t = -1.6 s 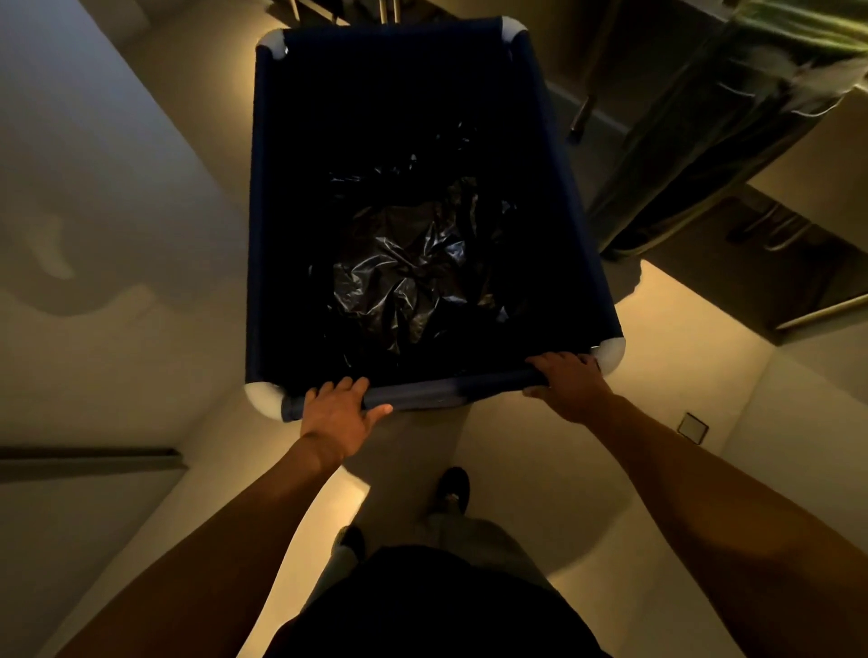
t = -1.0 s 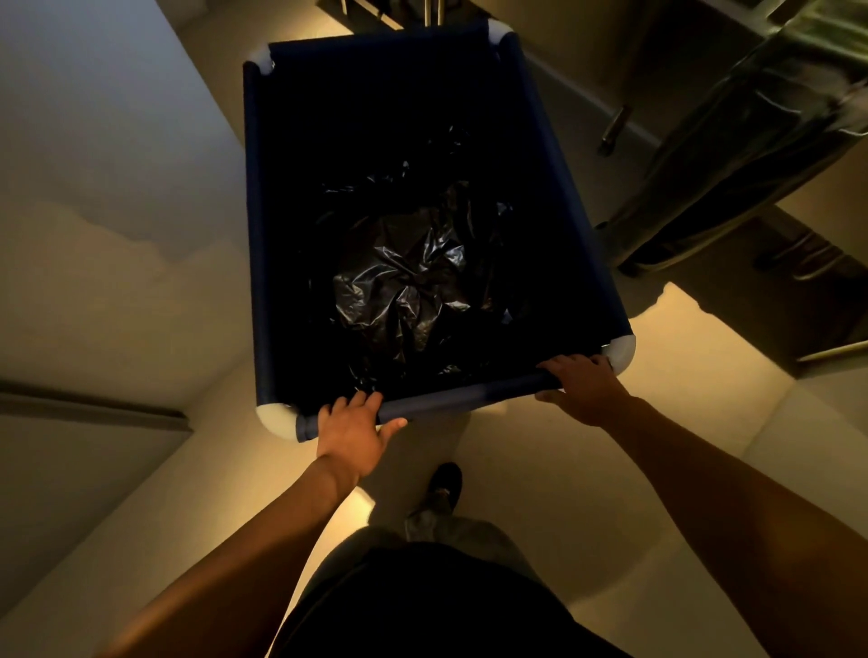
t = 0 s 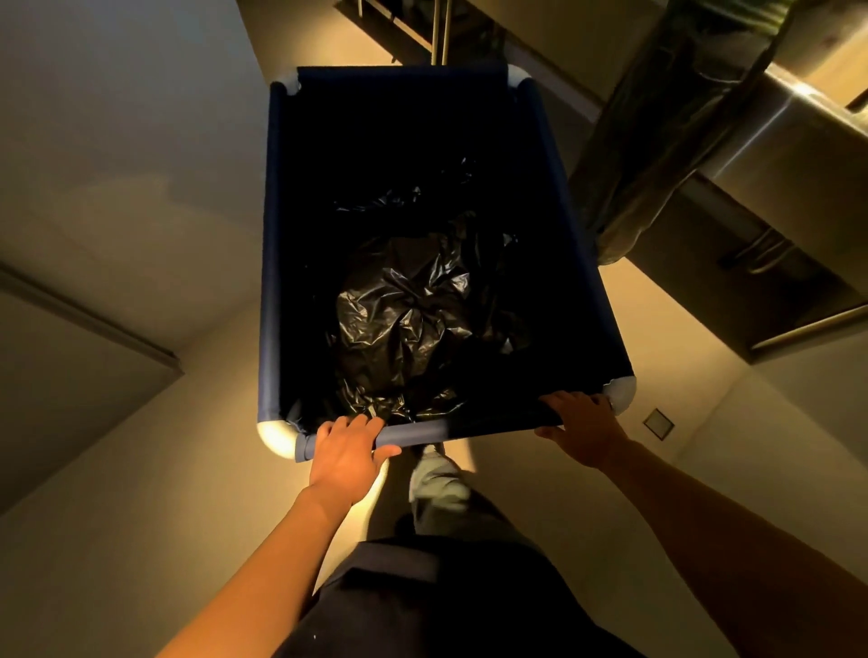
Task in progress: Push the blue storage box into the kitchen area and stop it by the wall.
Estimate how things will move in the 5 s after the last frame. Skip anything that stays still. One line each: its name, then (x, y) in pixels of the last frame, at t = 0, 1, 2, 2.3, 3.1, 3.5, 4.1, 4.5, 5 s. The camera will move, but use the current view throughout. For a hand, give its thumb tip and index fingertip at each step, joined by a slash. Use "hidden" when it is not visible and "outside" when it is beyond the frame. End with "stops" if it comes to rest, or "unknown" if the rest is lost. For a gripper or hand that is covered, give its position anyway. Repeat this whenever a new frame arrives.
blue fabric storage cart: (427, 255) (461, 294) (458, 183) (458, 147) (450, 62) (443, 25) outside outside outside
left hand: (394, 441)/(380, 426) (399, 508)/(373, 493) (389, 344)/(371, 337) (390, 298)/(379, 286) (407, 198)/(396, 186) (410, 160)/(396, 152) (408, 116)/(392, 111) (401, 87)/(383, 83) (389, 55)/(372, 54)
right hand: (537, 424)/(541, 396) (554, 493)/(553, 453) (530, 363)/(535, 343) (527, 312)/(532, 296) (525, 196)/(528, 182) (521, 147)/(522, 137) (508, 97)/(508, 90) (489, 59)/(494, 58) (470, 25)/(474, 25)

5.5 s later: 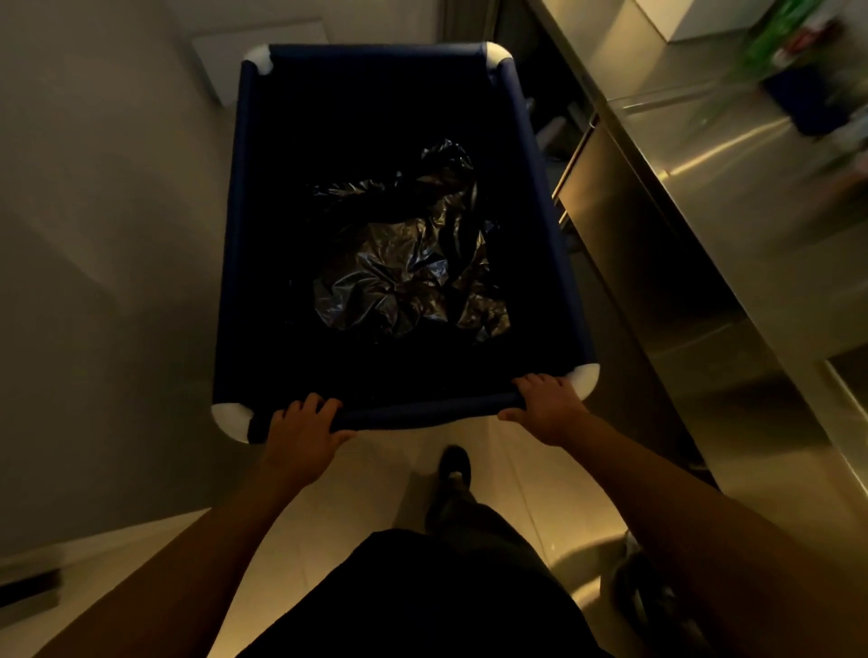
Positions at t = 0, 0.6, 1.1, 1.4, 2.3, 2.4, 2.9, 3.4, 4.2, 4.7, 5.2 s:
blue fabric storage cart: (391, 235) (380, 160) (358, 110) (341, 82) (306, 18) (302, 10) outside outside outside outside outside
left hand: (351, 427)/(336, 403) (350, 338)/(336, 323) (345, 275)/(333, 267) (340, 242)/(327, 238) (324, 170)/(310, 171) (322, 159)/(307, 164) (312, 119)/(298, 139) (299, 96)/(286, 117) (266, 67)/(255, 72) (246, 45)/(238, 50) (226, 23)/(222, 37)
right hand: (500, 407)/(515, 380) (480, 306)/(495, 285) (468, 239)/(478, 222) (457, 203)/(466, 188) (427, 130)/(430, 116) (423, 122)/(426, 110) (406, 90)/(411, 92) (389, 65)/(395, 69) (355, 30)/(364, 35) (338, 20)/(351, 27) (328, 24)/(340, 25)

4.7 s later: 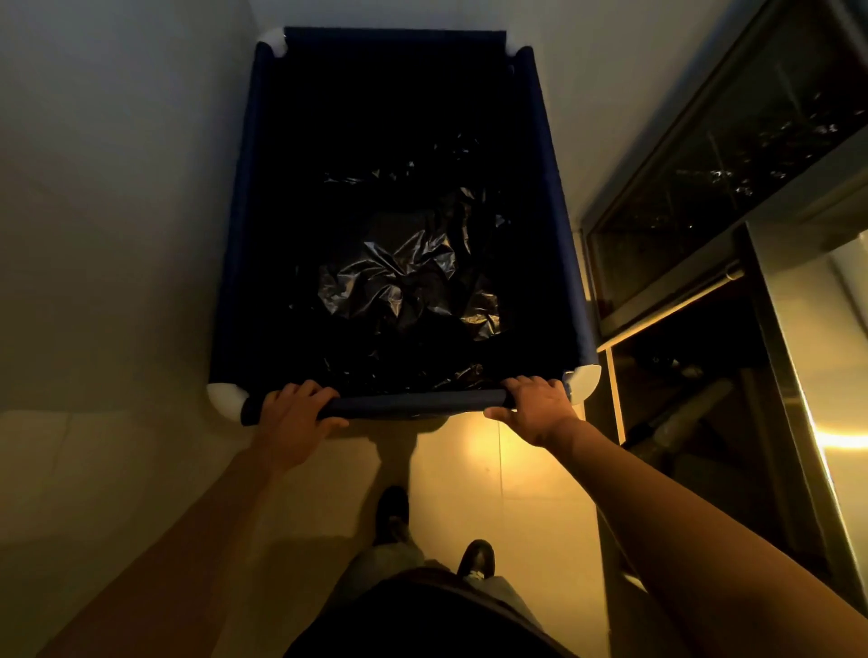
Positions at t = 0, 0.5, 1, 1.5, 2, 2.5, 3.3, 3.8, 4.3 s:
blue fabric storage cart: (400, 224) (424, 221) (438, 249) (420, 316) (375, 391) (335, 451) (321, 470) (324, 419) (322, 350)
left hand: (346, 416)/(336, 397) (327, 386)/(321, 367) (318, 399)/(305, 376) (288, 475)/(268, 440) (254, 602)/(230, 554) outside outside outside/(237, 613) (252, 574)/(248, 529)
right hand: (486, 406)/(503, 387) (470, 411)/(487, 385) (459, 455)/(462, 429) (432, 531)/(437, 498) (422, 616)/(425, 573) outside/(411, 637) outside/(420, 636) (425, 636)/(419, 585) (423, 556)/(418, 512)

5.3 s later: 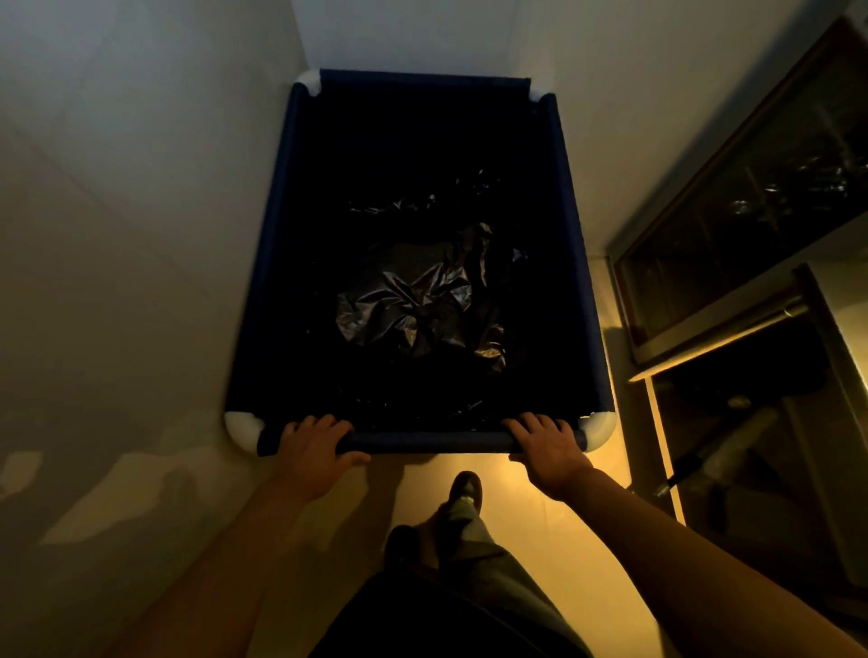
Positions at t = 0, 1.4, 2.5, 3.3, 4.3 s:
blue fabric storage cart: (423, 265) (420, 223) (414, 216) stops
left hand: (370, 450)/(351, 430) (365, 392)/(346, 373) (366, 393)/(345, 375) (366, 393)/(343, 376) (367, 387)/(346, 370)
right hand: (511, 453)/(504, 418) (502, 387)/(509, 361) (509, 380)/(519, 364) stops

